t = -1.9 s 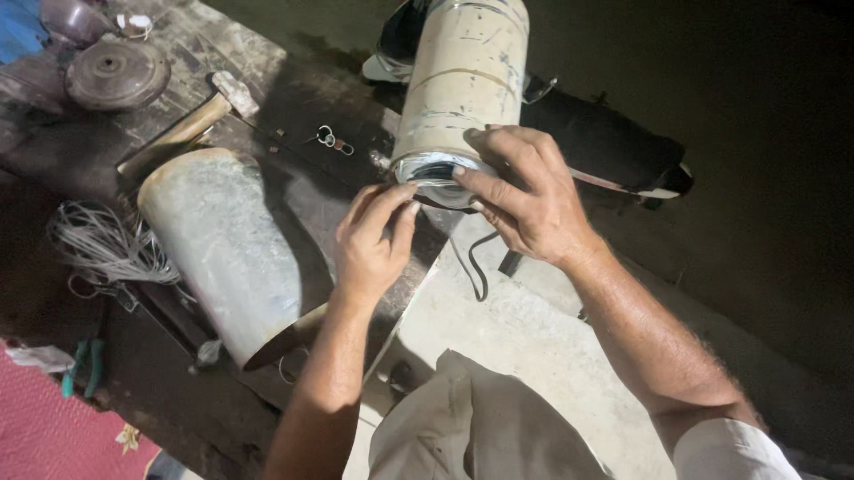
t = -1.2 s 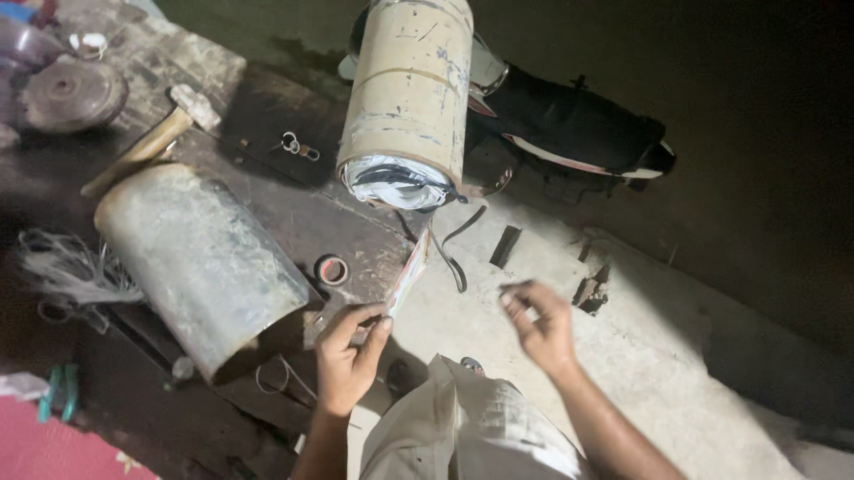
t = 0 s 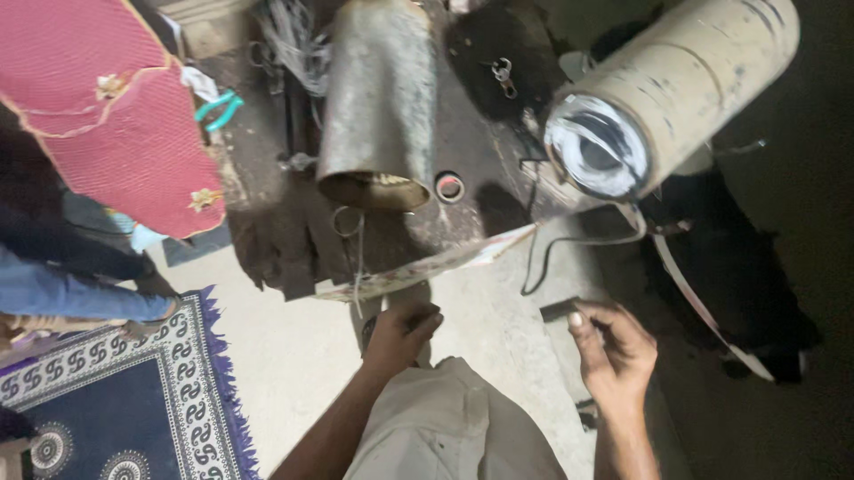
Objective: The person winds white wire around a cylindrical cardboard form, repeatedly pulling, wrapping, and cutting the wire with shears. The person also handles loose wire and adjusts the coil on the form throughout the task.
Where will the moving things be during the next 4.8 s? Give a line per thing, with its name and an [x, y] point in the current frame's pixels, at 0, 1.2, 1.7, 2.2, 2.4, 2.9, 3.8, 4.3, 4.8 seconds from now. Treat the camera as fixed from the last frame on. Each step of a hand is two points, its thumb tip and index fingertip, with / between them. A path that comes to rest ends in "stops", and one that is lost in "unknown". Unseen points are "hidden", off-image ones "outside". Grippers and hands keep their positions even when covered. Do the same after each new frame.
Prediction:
white binding wire: [302, 47] [334, 258] [335, 278] [455, 284] [456, 302] [526, 221] [531, 211] [426, 158] [423, 155]
left hand: [435, 320]/[431, 310] [358, 253]/[353, 231] [295, 224]/[295, 214] [389, 258]/[391, 247] [465, 246]/[472, 229] [511, 225]/[520, 217] [519, 214]/[531, 202] [547, 147]/[559, 131] [547, 141]/[558, 126]
right hand: [574, 318]/[578, 310] [375, 349]/[377, 339] [502, 391]/[476, 389] [513, 352]/[520, 310] [508, 305]/[509, 294] [479, 253]/[487, 235] [542, 229]/[543, 244] [463, 276]/[471, 264] [446, 328]/[452, 304]

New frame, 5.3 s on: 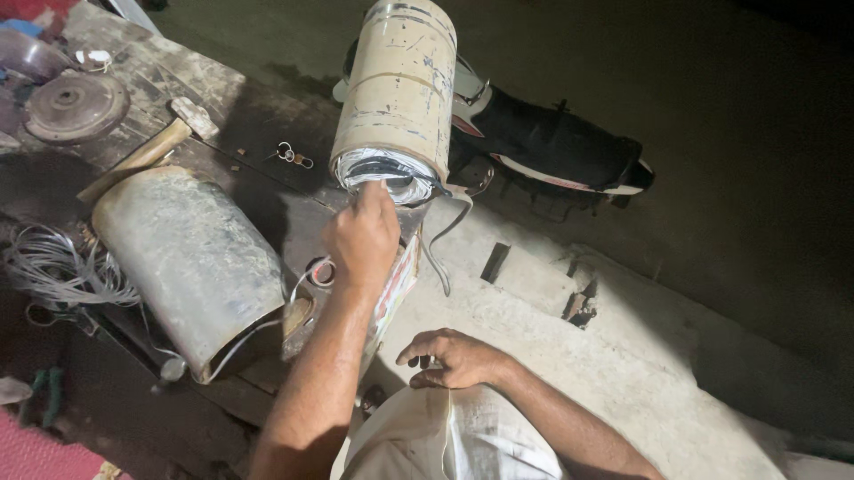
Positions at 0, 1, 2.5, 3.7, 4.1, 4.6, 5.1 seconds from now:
white binding wire: [302, 277] [294, 266] [298, 274] [412, 254] [246, 248] [250, 253] [257, 252]
left hand: [383, 187]/[378, 186] [377, 175]/[371, 189] [385, 177]/[383, 185] [372, 230]/[365, 202] [422, 320]/[419, 309] [331, 250]/[328, 238] [368, 303]/[366, 297]
right hand: [415, 388]/[400, 365] [431, 379]/[408, 366] [421, 375]/[406, 347] [424, 296]/[423, 294] [474, 312]/[472, 306] [423, 283]/[425, 262] [454, 239]/[471, 220]

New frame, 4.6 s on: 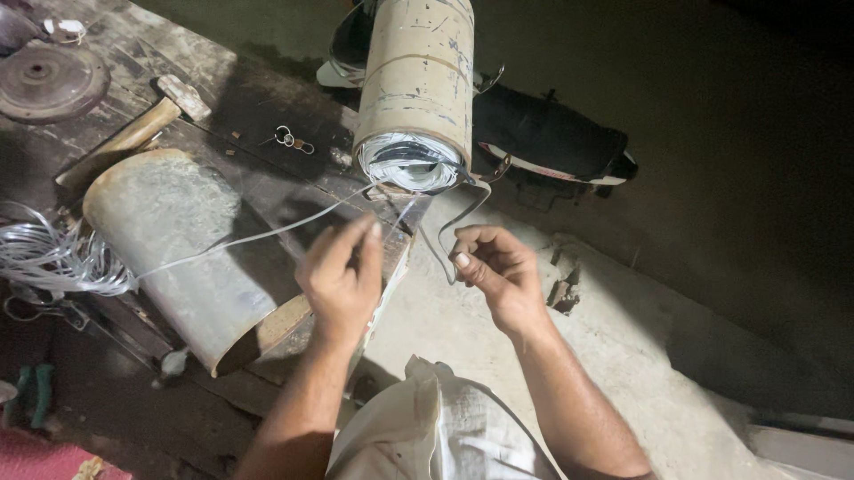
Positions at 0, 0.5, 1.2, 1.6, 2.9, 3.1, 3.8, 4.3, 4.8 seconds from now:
white binding wire: [287, 228] [284, 229] [289, 220] [286, 221] [294, 223] [295, 227] [288, 231] [305, 227] [303, 223]
black lead cable: [446, 227] [446, 227] [445, 229] [448, 231] [458, 194] [371, 254] [366, 246] [410, 315] [403, 223]
left hand: [374, 227]/[370, 215] [398, 284]/[395, 278] [431, 233]/[431, 226] [431, 249]/[423, 231] [458, 157]/[442, 152] [464, 163]/[449, 155] [467, 183]/[460, 156] [460, 208]/[463, 184] [474, 265]/[466, 236]
right hand: [461, 263]/[461, 243] [476, 223]/[492, 205] [447, 237]/[439, 225] [482, 243]/[488, 226] [432, 240]/[428, 243] [419, 227]/[413, 221] [429, 199]/[416, 191] [466, 289]/[481, 284] [489, 289]/[486, 301]

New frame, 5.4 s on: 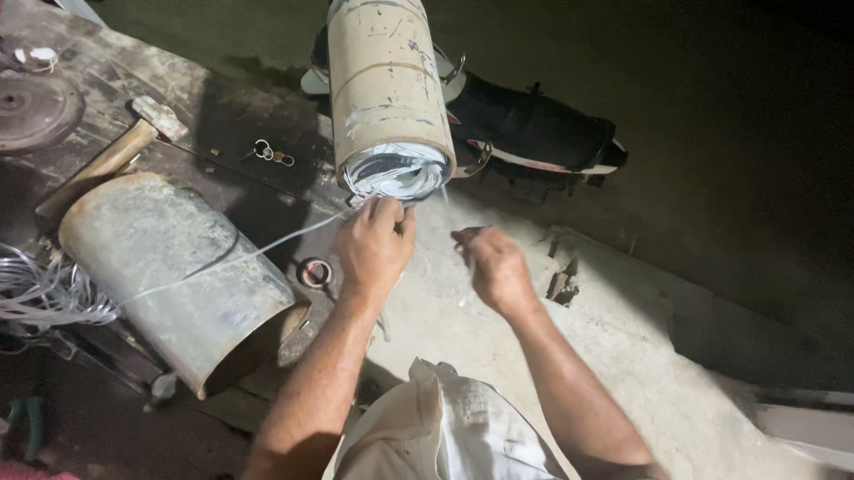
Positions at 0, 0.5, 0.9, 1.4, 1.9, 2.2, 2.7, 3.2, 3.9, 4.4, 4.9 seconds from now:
white binding wire: [274, 245] [283, 241] [274, 247] [261, 255] [267, 255] [272, 250] [285, 252] [285, 251] [270, 257] [267, 250] [293, 235]
black lead cable: [382, 320] [402, 293] [409, 293] [397, 248] [401, 257] [411, 261] [407, 257] [407, 281] [396, 261] [410, 264] [418, 282]
left hand: [412, 207]/[398, 219] [425, 203]/[429, 192] [414, 209]/[418, 195] [382, 187]/[371, 154] [402, 187]/[421, 161] [423, 183]/[424, 152] [461, 151]/[417, 153] [470, 148]/[426, 152] [457, 148]/[416, 130] [449, 171]/[428, 114] [418, 232]/[400, 218]
right hand: [464, 246]/[461, 247] [437, 285]/[428, 279] [438, 176]/[449, 163] [438, 183]/[456, 177] [444, 190]/[459, 193] [450, 179]/[461, 187] [449, 197]/[451, 202] [446, 199]/[439, 212] [429, 202]/[435, 205] [434, 199]/[441, 204] [435, 189]/[434, 211]

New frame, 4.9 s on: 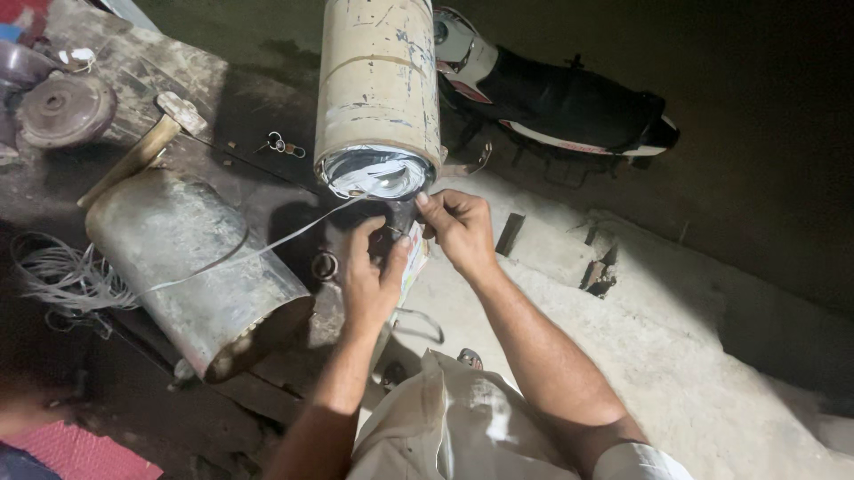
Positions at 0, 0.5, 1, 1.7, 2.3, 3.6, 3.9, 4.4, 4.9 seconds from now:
white binding wire: [274, 245] [269, 247] [268, 255] [256, 253] [257, 256] [231, 264] [237, 265] [249, 261] [271, 245]
black lead cable: [399, 293] [373, 313] [396, 309] [397, 208] [400, 221] [404, 304] stops
left hand: [400, 243]/[383, 228] [380, 224]/[380, 208] [384, 226]/[376, 225] [403, 249]/[402, 235] [398, 273]/[398, 271] [346, 232]/[342, 221] [340, 222]/[333, 209] [377, 202]/[373, 190] [393, 182]/[396, 184]
right hand: [421, 197]/[422, 219] [428, 193]/[455, 123] [424, 194]/[430, 125] [414, 201]/[428, 124] [422, 244]/[389, 233] [406, 245]/[411, 233] [403, 313]/[403, 300] [411, 375]/[394, 348] [452, 389]/[429, 366]

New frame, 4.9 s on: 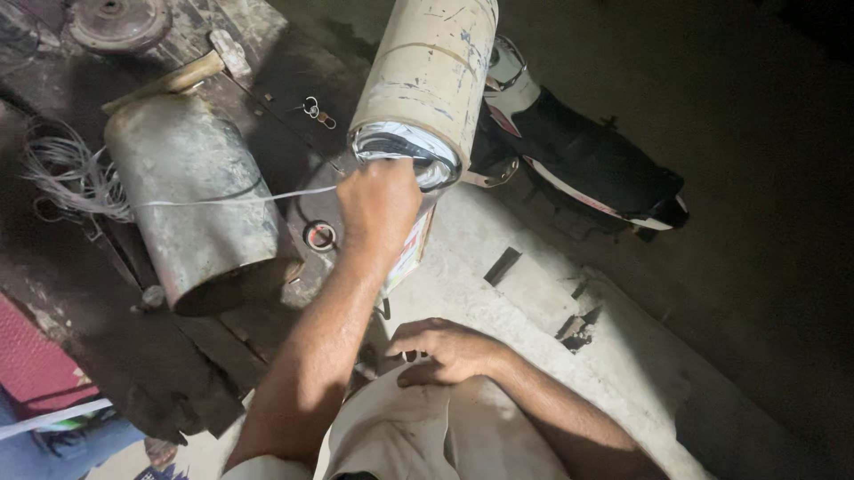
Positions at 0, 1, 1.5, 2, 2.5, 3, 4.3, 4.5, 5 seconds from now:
white binding wire: [267, 197] [278, 191] [277, 194] [281, 195] [284, 193] [290, 192] [245, 207] [237, 229] [354, 229]
left hand: [401, 171]/[404, 173] [407, 163]/[403, 176] [409, 169]/[408, 179] [415, 169]/[418, 174] [415, 161]/[406, 180] [415, 165]/[416, 173] [341, 210]/[331, 187] [343, 227]/[337, 224] [351, 322]/[358, 310]
right hand: [403, 387]/[387, 359] [416, 385]/[396, 356] [414, 382]/[395, 355] [412, 382]/[389, 358] [414, 379]/[399, 351] [417, 323]/[413, 304] [468, 244]/[473, 245] [452, 236]/[456, 233] [446, 252]/[448, 248]

